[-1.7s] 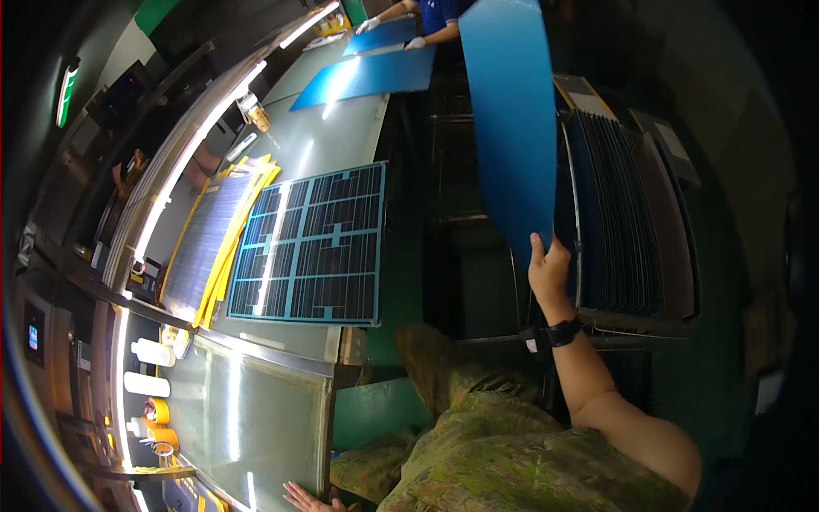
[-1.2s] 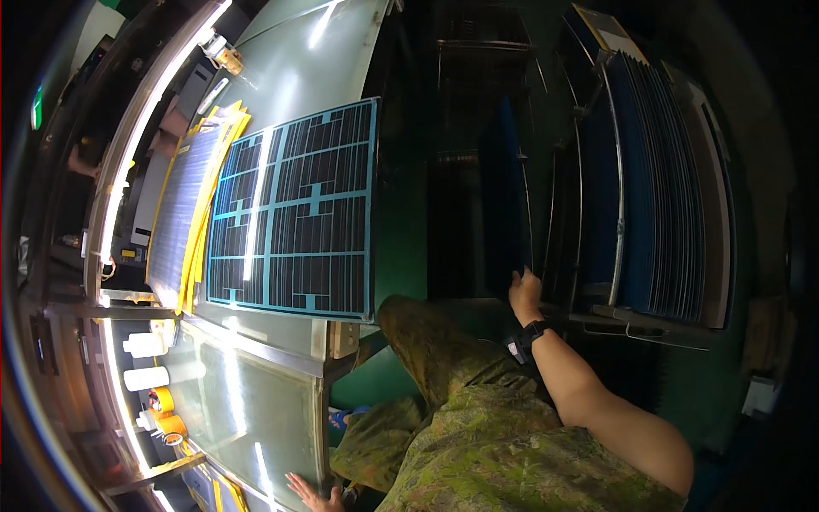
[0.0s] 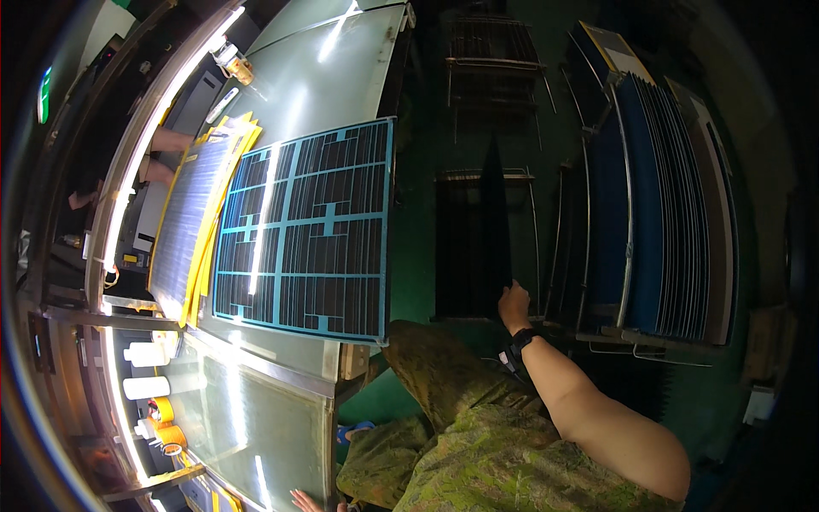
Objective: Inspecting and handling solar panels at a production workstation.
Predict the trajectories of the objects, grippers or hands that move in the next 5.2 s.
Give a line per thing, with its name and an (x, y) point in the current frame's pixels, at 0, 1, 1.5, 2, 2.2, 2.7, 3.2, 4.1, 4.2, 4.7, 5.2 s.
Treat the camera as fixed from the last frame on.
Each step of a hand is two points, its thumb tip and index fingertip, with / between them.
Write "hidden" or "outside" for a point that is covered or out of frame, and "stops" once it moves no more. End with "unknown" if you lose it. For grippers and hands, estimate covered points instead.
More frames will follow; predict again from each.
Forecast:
blue panel: (302, 230) (302, 230) (302, 230) (302, 230) (302, 230) (302, 230) (302, 230) (302, 230) (302, 230) (302, 230) (280, 234)
black film with grid pattern: (302, 230) (302, 230) (302, 230) (302, 230) (302, 230) (302, 230) (302, 230) (302, 230) (302, 230) (302, 230) (283, 230)
blue panel: hidden hidden hidden hidden hidden outside outside outside outside (274, 501) (261, 502)
right hand: (507, 288)/(511, 282) (505, 285)/(508, 281) (458, 289)/(457, 286) (340, 355)/(350, 368) (339, 338)/(352, 355) (312, 321)/(321, 337) (294, 337)/(303, 342) (360, 509)/(358, 504) outside (317, 360)/(318, 343) (362, 273)/(318, 288)

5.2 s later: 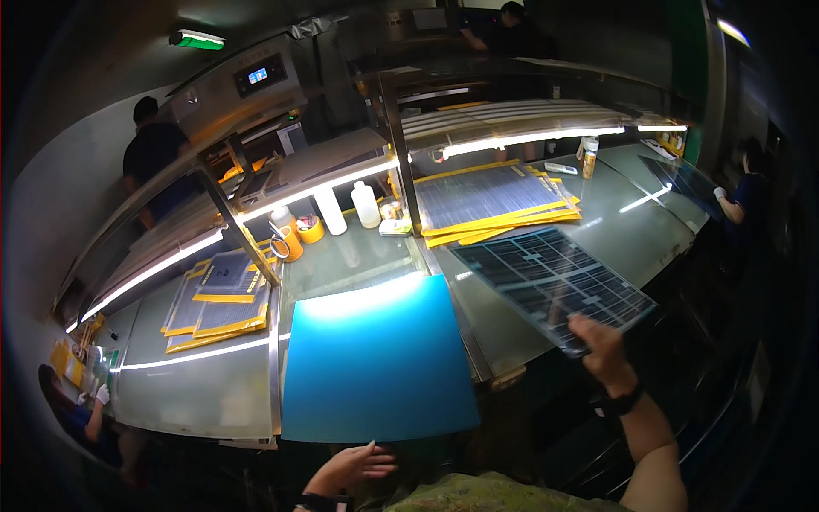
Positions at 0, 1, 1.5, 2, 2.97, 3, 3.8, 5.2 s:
blue panel: (558, 282) (551, 304) (548, 304) (552, 293) stops
black film with cross marks: hidden (550, 304) (543, 295) (545, 197) (393, 338) (386, 343) (368, 362) (382, 370)
blue panel: (377, 358) (377, 358) (377, 358) (377, 358) (377, 358) (377, 358) (377, 358) (361, 372)
left hand: (367, 441)/(384, 445) (525, 361)/(507, 327) (512, 346)/(497, 318) (533, 366)/(521, 329) (301, 393)/(301, 397) (289, 400)/(291, 405) (278, 430)/(279, 431) (305, 444)/(293, 440)
right hand: (590, 343)/(576, 325) (543, 414)/(545, 391) (588, 335)/(585, 338) (638, 232)/(634, 234) (508, 403)/(509, 403) (496, 405)/(497, 405) (483, 422)/(490, 424) (506, 414)/(511, 407)

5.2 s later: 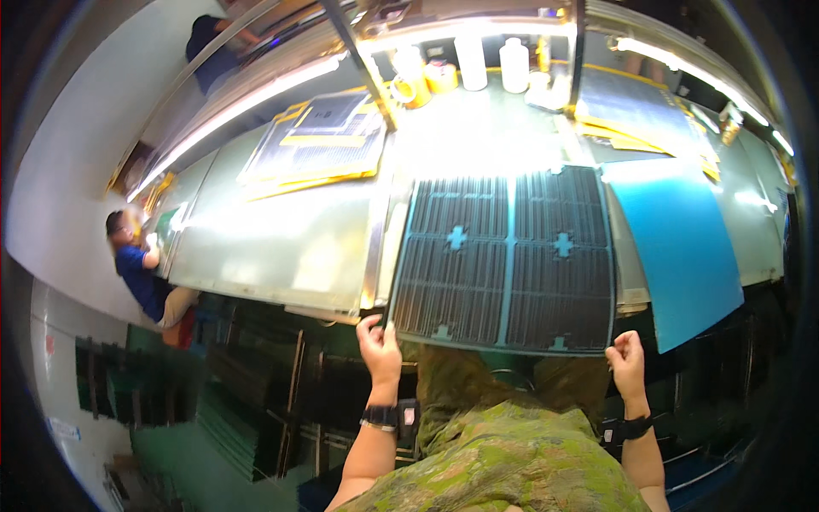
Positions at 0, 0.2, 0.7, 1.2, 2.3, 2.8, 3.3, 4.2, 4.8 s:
blue panel: (678, 246) (678, 246) (678, 246) (678, 246) (678, 246) (678, 246) (678, 246) (757, 215) (638, 254)
blue panel: (508, 256) (500, 258) (504, 251) (501, 256) (508, 260) (515, 260) (523, 259) (533, 247) (533, 247)
left hand: (390, 324)/(377, 317) (381, 346)/(374, 338) (387, 352)/(373, 331) (426, 198)/(408, 179) (429, 204)/(401, 185) (286, 353)/(288, 336) (471, 353)/(464, 295) (536, 275)/(551, 246) (603, 273)/(612, 280)
right hand: (608, 351)/(616, 345) (604, 331)/(603, 296) (587, 195)/(584, 177) (590, 199)/(585, 180) (607, 328)/(595, 312) (669, 205)/(657, 203) (602, 187)/(601, 182) (761, 333)/(759, 326) (610, 399)/(627, 362)

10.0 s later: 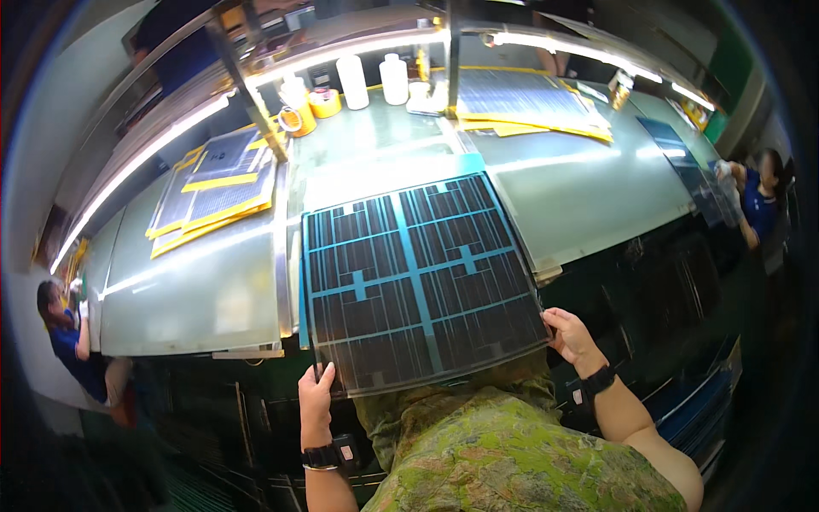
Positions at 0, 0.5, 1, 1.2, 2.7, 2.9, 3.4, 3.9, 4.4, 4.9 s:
black film with grid pattern: (416, 279) (411, 278) (411, 278) (408, 251) (406, 243) (404, 240) (411, 245) stops
left hand: (331, 366)/(332, 372) (321, 370)/(325, 371) (330, 372)/(330, 378) (317, 347)/(312, 349) (306, 339)/(302, 335) (316, 345)/(307, 339) (325, 347)/(316, 326) (326, 348)/(329, 325) (334, 206)/(319, 192) (333, 203)/(315, 188)
right hand: (546, 313)/(542, 312) (537, 299)/(542, 304) (538, 332)/(541, 339) (532, 299)/(535, 304) (530, 292)/(538, 295) (534, 293)/(541, 296) (538, 296)/(536, 277) (487, 175)/(479, 160) (482, 174)/(477, 160) (506, 220)/(499, 198)

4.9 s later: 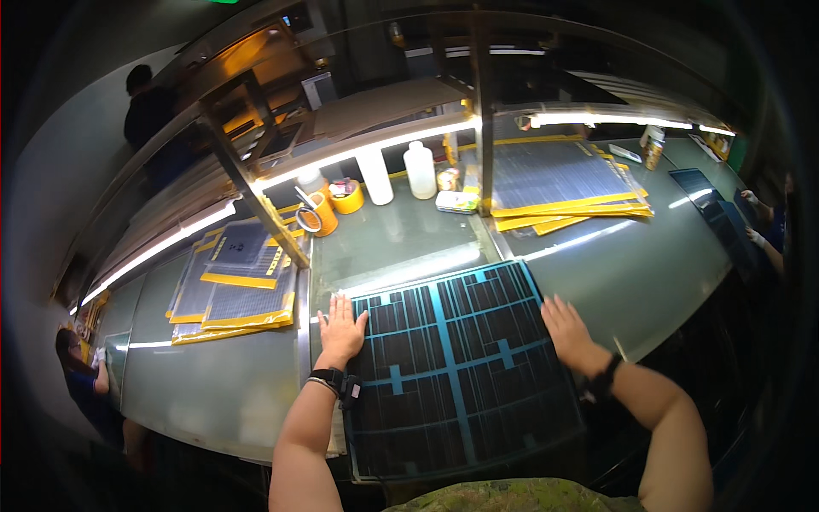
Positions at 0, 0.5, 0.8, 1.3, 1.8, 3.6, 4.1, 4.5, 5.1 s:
blue panel: (452, 367) (454, 368) (452, 369) (572, 69) (549, 70) hidden hidden hidden hidden
left hand: (367, 315)/(346, 296) (378, 447)/(348, 418) (350, 474)/(354, 467) (440, 420)/(415, 368) (423, 434)/(424, 396) outside outside outside unknown
right hand: (554, 331)/(547, 306) (582, 405)/(571, 407) (574, 415)/(562, 405) (674, 213)/(660, 185) (594, 66)/(574, 78) (576, 307)/(568, 318) (572, 337)/(563, 346) (544, 372)/(536, 374) (477, 438)/(468, 439)

